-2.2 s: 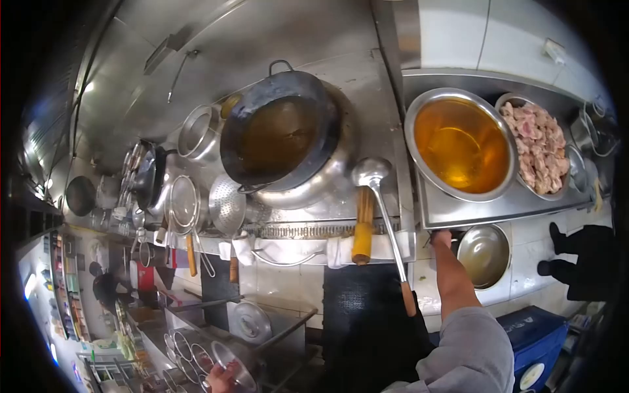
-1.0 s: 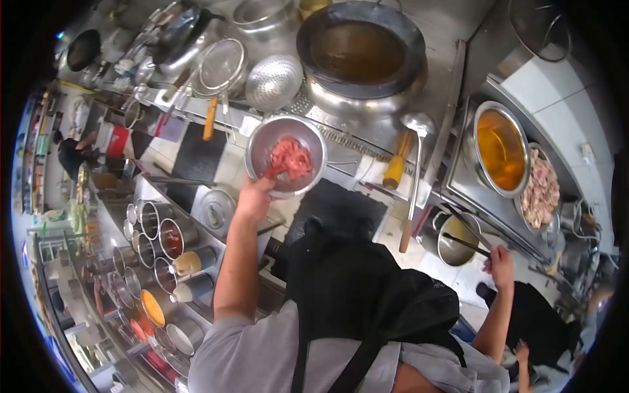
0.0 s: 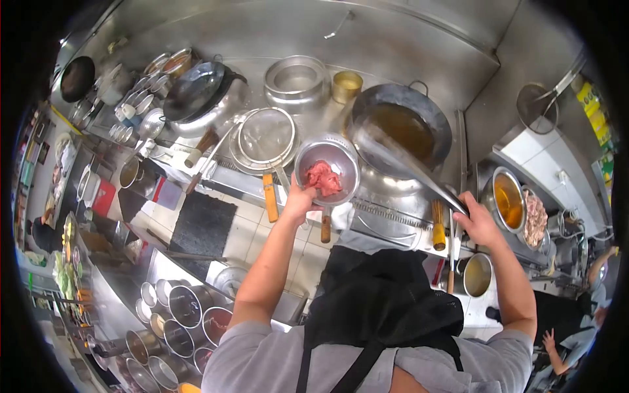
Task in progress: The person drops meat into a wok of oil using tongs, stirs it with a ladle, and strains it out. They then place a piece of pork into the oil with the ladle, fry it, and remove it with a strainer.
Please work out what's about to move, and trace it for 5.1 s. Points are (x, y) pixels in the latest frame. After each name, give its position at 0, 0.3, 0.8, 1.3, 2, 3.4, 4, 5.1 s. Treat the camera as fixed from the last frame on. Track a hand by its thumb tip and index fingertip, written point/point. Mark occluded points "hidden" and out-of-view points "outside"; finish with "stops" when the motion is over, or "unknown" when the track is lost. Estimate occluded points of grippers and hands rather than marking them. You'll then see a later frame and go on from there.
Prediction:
steel mixing bowl: (327, 171) (329, 165) (350, 153) (370, 145) (354, 144) (317, 202) (377, 186) (440, 230)
long metal tongs: (413, 167) (384, 170) (434, 144) (431, 159) (452, 122) (473, 224) (478, 282) (491, 301)
meat slices: (323, 178) (323, 172) (337, 160) (342, 150) (342, 150) (395, 133) (395, 133) hidden
left hand: (315, 192)/(305, 168) (315, 181)/(304, 152) (344, 164)/(333, 150) (357, 155)/(347, 132) (348, 156)/(336, 142) (314, 225)/(312, 212) (359, 207)/(363, 199) (434, 251)/(423, 237)
right hand: (456, 212)/(459, 202) (445, 185)/(442, 169) (464, 167)/(466, 159) (465, 179)/(463, 160) (472, 154)/(476, 143) (476, 257)/(475, 253) (468, 316)/(476, 309) (481, 332)/(489, 321)

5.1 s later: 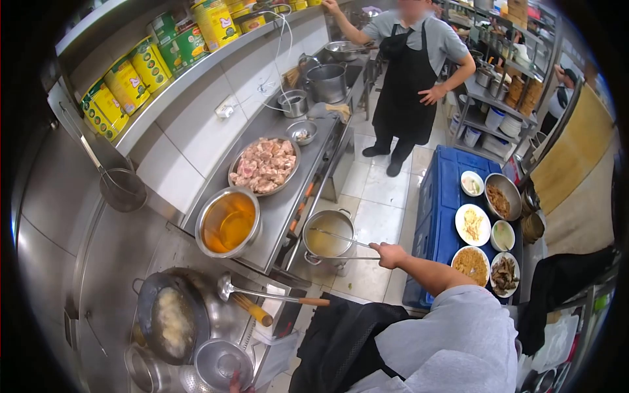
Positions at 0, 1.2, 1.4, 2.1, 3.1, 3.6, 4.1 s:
steel mixing bowl: (223, 365) (203, 353) (199, 351) (206, 372) outside (201, 390) outside
long metal tongs: (344, 248) (332, 253) (329, 254) (307, 266) hidden hidden hidden

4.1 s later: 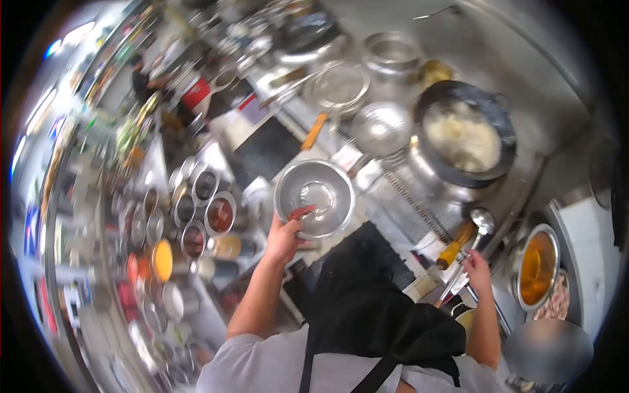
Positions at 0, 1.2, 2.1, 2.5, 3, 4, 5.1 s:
steel mixing bowl: (314, 199) (206, 330) hidden hidden hidden hidden hidden
fine mesh skimmer with metal handle: (341, 84) (341, 84) (512, 119) (490, 137) (494, 142) (486, 130) (489, 106)
left hand: (301, 227)/(296, 201) (250, 334)/(257, 333) (266, 257)/(267, 262) (270, 280)/(270, 286) (284, 297)/(284, 297) (275, 279)/(277, 275) (283, 273)/(285, 272)
right hand: (465, 264)/(465, 253) (344, 156)/(349, 159) (495, 197)/(505, 179) (482, 204)/(492, 189) (490, 222)/(500, 200) (476, 207)/(487, 192) (493, 230)/(502, 195)

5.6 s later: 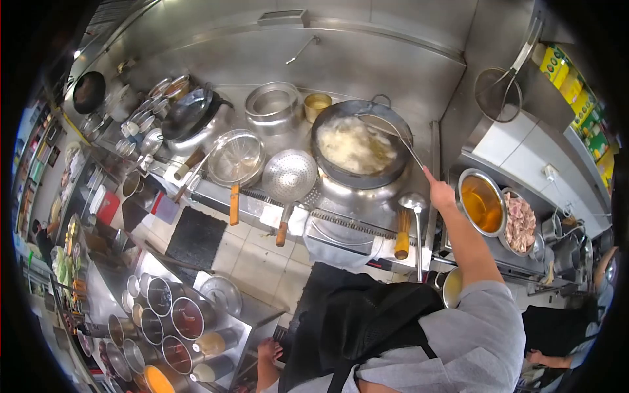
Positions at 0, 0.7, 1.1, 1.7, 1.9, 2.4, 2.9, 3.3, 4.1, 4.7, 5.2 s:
meat slices: hidden hidden hidden hidden hidden (357, 125) (349, 104) (342, 130) (266, 144) (272, 135) (301, 134)
fine mesh skimmer with metal handle: (378, 128) (375, 128) (400, 107) (366, 155) (352, 157) (358, 125) (353, 104) (385, 94) (365, 148) (353, 115) (368, 112)
wire strainer with wooden handle: (237, 157) (237, 157) (237, 157) (237, 158) (237, 154) (270, 119) (339, 122) (338, 130) (258, 149) (262, 140) (295, 138)
left hand: (273, 340)/(273, 336) (273, 315)/(272, 309) (239, 240)/(233, 235) (240, 204)/(243, 203) (242, 202)/(242, 202) (274, 193)/(266, 181) (342, 171)/(336, 160) (337, 180)/(334, 171) (263, 218)/(258, 203) (266, 216)/(260, 198) (295, 198)/(291, 185)
right hand: (437, 189)/(426, 166) (439, 189)/(426, 165) (438, 181)/(434, 154) (413, 187)/(411, 177) (395, 181)/(391, 174) (395, 180)/(392, 170) (413, 181)/(409, 155) (426, 180)/(426, 156) (405, 192)/(403, 178) (375, 170)/(378, 159) (412, 187)/(411, 166)

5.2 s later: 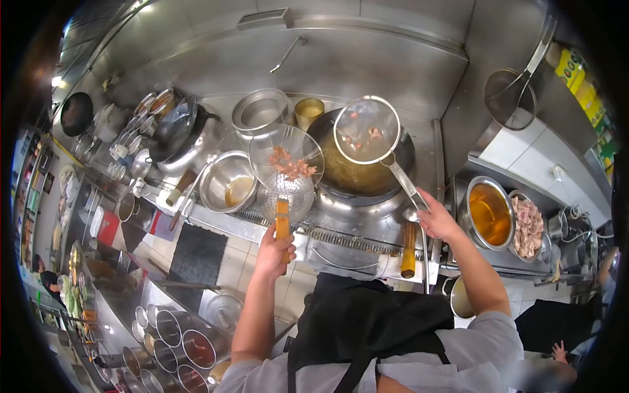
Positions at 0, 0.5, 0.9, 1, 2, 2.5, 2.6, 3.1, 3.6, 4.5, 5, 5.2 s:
meat slices: (291, 164) (348, 156) (318, 160) (298, 165) (338, 158) (260, 172) (238, 173) (215, 186) (219, 185) (243, 183) (257, 172) (249, 164)
fine mesh skimmer with metal handle: (367, 130) (349, 114) (398, 128) (390, 133) (341, 112) (280, 127) (258, 138) (217, 170) (222, 144) (283, 194) stops
wire strainer with wooden handle: (286, 160) (340, 148) (306, 156) (286, 160) (333, 149) (257, 170) (235, 171) (226, 183) (227, 180) (235, 182) (248, 171) (245, 163)
long steel ladle: (414, 214) (414, 214) (414, 214) (414, 214) (414, 214) (414, 214) (414, 214) (414, 214) (414, 214) (414, 214) (418, 209) (431, 174)
left hand: (291, 240)/(286, 223) (334, 225)/(332, 210) (301, 248)/(298, 227) (287, 257)/(282, 234) (325, 231)/(324, 213) (268, 244)/(266, 235) (250, 238)/(250, 232) (228, 235)/(231, 230) (225, 235)/(229, 231) (245, 249)/(249, 246) (261, 240)/(263, 238) (271, 237)/(270, 233)
right hand: (419, 215)/(418, 190) (426, 213)/(416, 186) (426, 205)/(427, 182) (418, 203)/(419, 184) (427, 211)/(415, 184) (371, 216)/(358, 192) (349, 210)/(334, 188) (291, 193)/(271, 182) (289, 199)/(274, 186) (369, 266)/(367, 247) (421, 308)/(429, 303) (437, 303)/(441, 296)

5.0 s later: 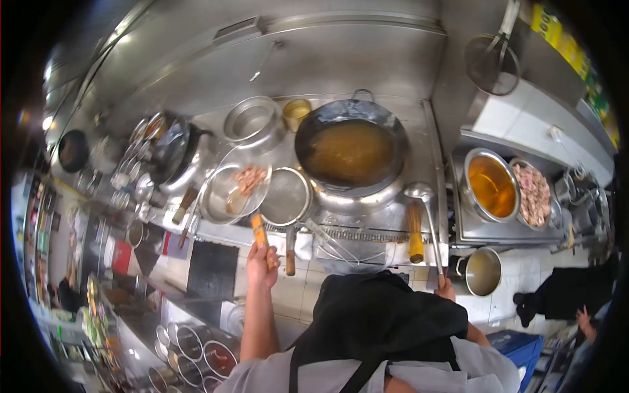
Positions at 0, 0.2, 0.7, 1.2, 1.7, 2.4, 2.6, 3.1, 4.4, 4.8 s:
meat slices: (250, 179) (238, 172) (195, 164) (205, 207) (191, 199) (194, 360) outside outside outside outside
wire strainer with wooden handle: (243, 179) (239, 172) (217, 150) (240, 203) (219, 196) (221, 197) (221, 197) (221, 197) hidden hidden
long steel ladle: (419, 192) (423, 154) (204, 108) (216, 197) (203, 185) (193, 321) outside outside hidden outside
left hand: (263, 243)/(264, 242) (271, 239)/(270, 235) (249, 230)/(244, 221) (258, 253)/(256, 247) (233, 246)/(231, 243) (359, 391)/(365, 391) outside outside outside outside
right hand: (435, 291)/(443, 286) (449, 284)/(452, 277) (322, 184)/(303, 146) (274, 225)/(268, 216) (275, 227)/(262, 217) (277, 295)/(261, 287) (263, 367)/(249, 360) outside outside outside

